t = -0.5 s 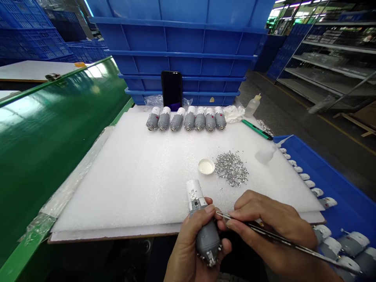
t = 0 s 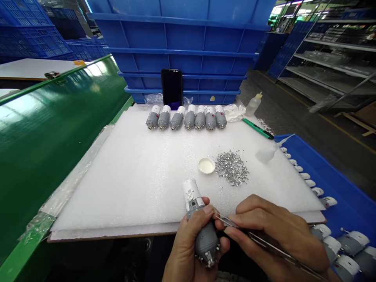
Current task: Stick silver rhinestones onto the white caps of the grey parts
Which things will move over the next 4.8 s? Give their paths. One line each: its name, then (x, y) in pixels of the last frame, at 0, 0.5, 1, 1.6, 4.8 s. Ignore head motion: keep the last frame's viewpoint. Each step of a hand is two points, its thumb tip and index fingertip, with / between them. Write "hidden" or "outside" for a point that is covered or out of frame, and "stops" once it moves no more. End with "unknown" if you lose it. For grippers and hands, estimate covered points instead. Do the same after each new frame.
grey part with white cap: (200, 222) (200, 222) (195, 222) (192, 223) hidden
black tweezers: (267, 246) (262, 243) (236, 162) (230, 160) (266, 219)
left hand: (208, 205)/(204, 201) (210, 206)/(206, 202) (202, 208)/(208, 204) (197, 210)/(206, 211) unknown
right hand: (234, 229)/(231, 230) (235, 227)/(229, 234) (211, 163)/(221, 172) (207, 163)/(218, 172) (222, 198)/(232, 221)

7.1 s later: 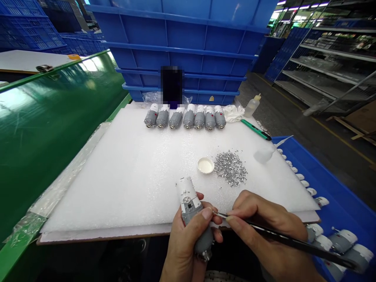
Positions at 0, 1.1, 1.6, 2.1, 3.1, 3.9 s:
grey part with white cap: (194, 218) (133, 255) (158, 249) (184, 243) (192, 221) (192, 222)
black tweezers: (281, 237) (286, 208) (278, 206) (282, 213) (264, 248) (265, 244)
left hand: (210, 205)/(202, 197) (165, 242)/(146, 238) unknown
right hand: (229, 217)/(234, 230) (249, 194)/(255, 209) (242, 191)/(250, 201) (244, 196)/(251, 205) (231, 229)/(228, 232) (226, 223)/(222, 228)

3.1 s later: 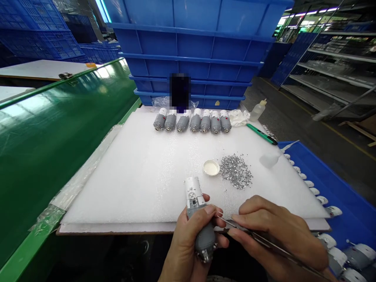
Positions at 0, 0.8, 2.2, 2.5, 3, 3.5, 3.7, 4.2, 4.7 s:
grey part with white cap: (199, 219) (198, 220) (189, 219) (189, 219) (200, 220) (212, 223) (212, 223) (208, 221) (207, 221)
black tweezers: (269, 244) (270, 242) (234, 165) (233, 166) (276, 193) (274, 213) (273, 212) (270, 214) (266, 212)
left hand: (214, 206)/(207, 199) (214, 206)/(205, 199) (197, 202)/(201, 200) (195, 206)/(201, 198) (198, 208)/(208, 198) (209, 213)/(214, 201) (211, 214)/(215, 201) (212, 215)/(211, 205) (211, 216)/(211, 206)
right hand: (237, 227)/(234, 228) (232, 221)/(228, 225) (213, 166)/(223, 175) (213, 166)/(222, 175) (226, 175)/(239, 192) (224, 190)/(234, 208) (224, 189)/(233, 207) (222, 192)/(230, 211) (219, 192)/(226, 208)

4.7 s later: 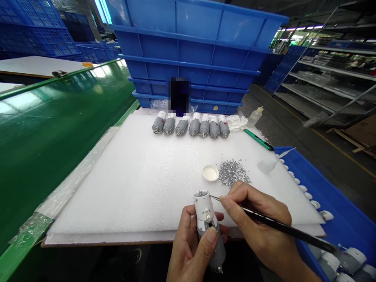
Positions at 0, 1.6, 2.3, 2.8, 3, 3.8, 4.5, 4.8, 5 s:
grey part with white cap: (209, 230) (216, 228) (212, 228) (205, 228) (203, 228) (197, 230) (213, 231) (217, 233) (217, 233)
black tweezers: (270, 222) (284, 225) (292, 233) (284, 245) (279, 248) (235, 169) (278, 207) (275, 213) (275, 213)
left hand: (213, 224)/(213, 214) (226, 225)/(231, 216) (224, 212)/(221, 207) (218, 214)/(213, 207) (216, 214)/(212, 206) (200, 214)/(210, 206) (206, 216)/(217, 208) (214, 221)/(220, 208) (214, 221)/(219, 208)
right hand: (222, 200)/(229, 216) (255, 203)/(252, 204) (248, 223)/(253, 233) (235, 229)/(237, 239) (234, 232)/(235, 242) (213, 169)/(223, 179) (236, 192)/(247, 210) (235, 195)/(243, 215) (234, 195)/(243, 215)

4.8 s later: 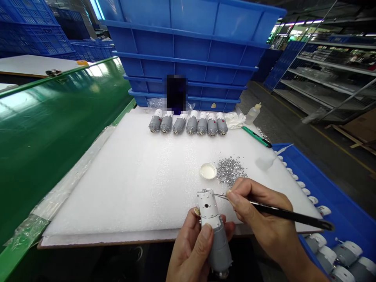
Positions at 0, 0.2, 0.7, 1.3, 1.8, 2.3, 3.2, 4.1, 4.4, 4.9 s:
grey part with white cap: (214, 232) (214, 232) (211, 231) (209, 231) (207, 229) (206, 227) (205, 228) (198, 229) stops
black tweezers: (271, 211) (271, 211) (271, 211) (268, 214) (290, 211) (278, 217) (280, 239) (274, 247) (275, 248) (271, 240)
left hand: (210, 220)/(217, 206) (210, 220)/(216, 207) (211, 221)/(213, 208) (212, 223)/(212, 212) unknown
right hand: (231, 194)/(240, 214) (230, 193)/(239, 213) (228, 194)/(237, 214) (227, 196)/(236, 217) (253, 193)/(259, 204) (248, 198)/(248, 203) (239, 224)/(245, 237) (229, 232)/(237, 244) (228, 232)/(235, 244) (224, 231)/(233, 243)

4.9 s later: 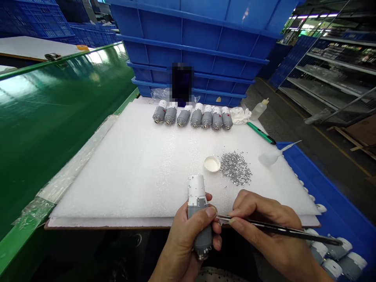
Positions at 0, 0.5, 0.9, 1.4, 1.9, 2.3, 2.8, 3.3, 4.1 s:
grey part with white cap: (200, 217) (196, 217) (196, 221) (195, 222) (210, 225) (217, 225) (214, 222) (208, 219) (208, 232)
black tweezers: (277, 229) (270, 220) (245, 164) (251, 161) (291, 197) (290, 213) (289, 214) (287, 216) (317, 237)
left hand: (215, 204)/(211, 197) (208, 201)/(208, 196) (209, 209)/(207, 200) (201, 212)/(212, 205) (202, 211)/(223, 207) (214, 219)/(228, 211) (216, 219)/(219, 202) (216, 221)/(212, 206) (199, 207)/(230, 221)
right hand: (229, 219)/(239, 230) (231, 213)/(240, 229) (219, 163)/(231, 175) (217, 159)/(229, 171) (240, 181)/(252, 200) (238, 189)/(247, 210) (236, 187)/(246, 210) (237, 194)/(245, 215) (258, 208)/(264, 217)

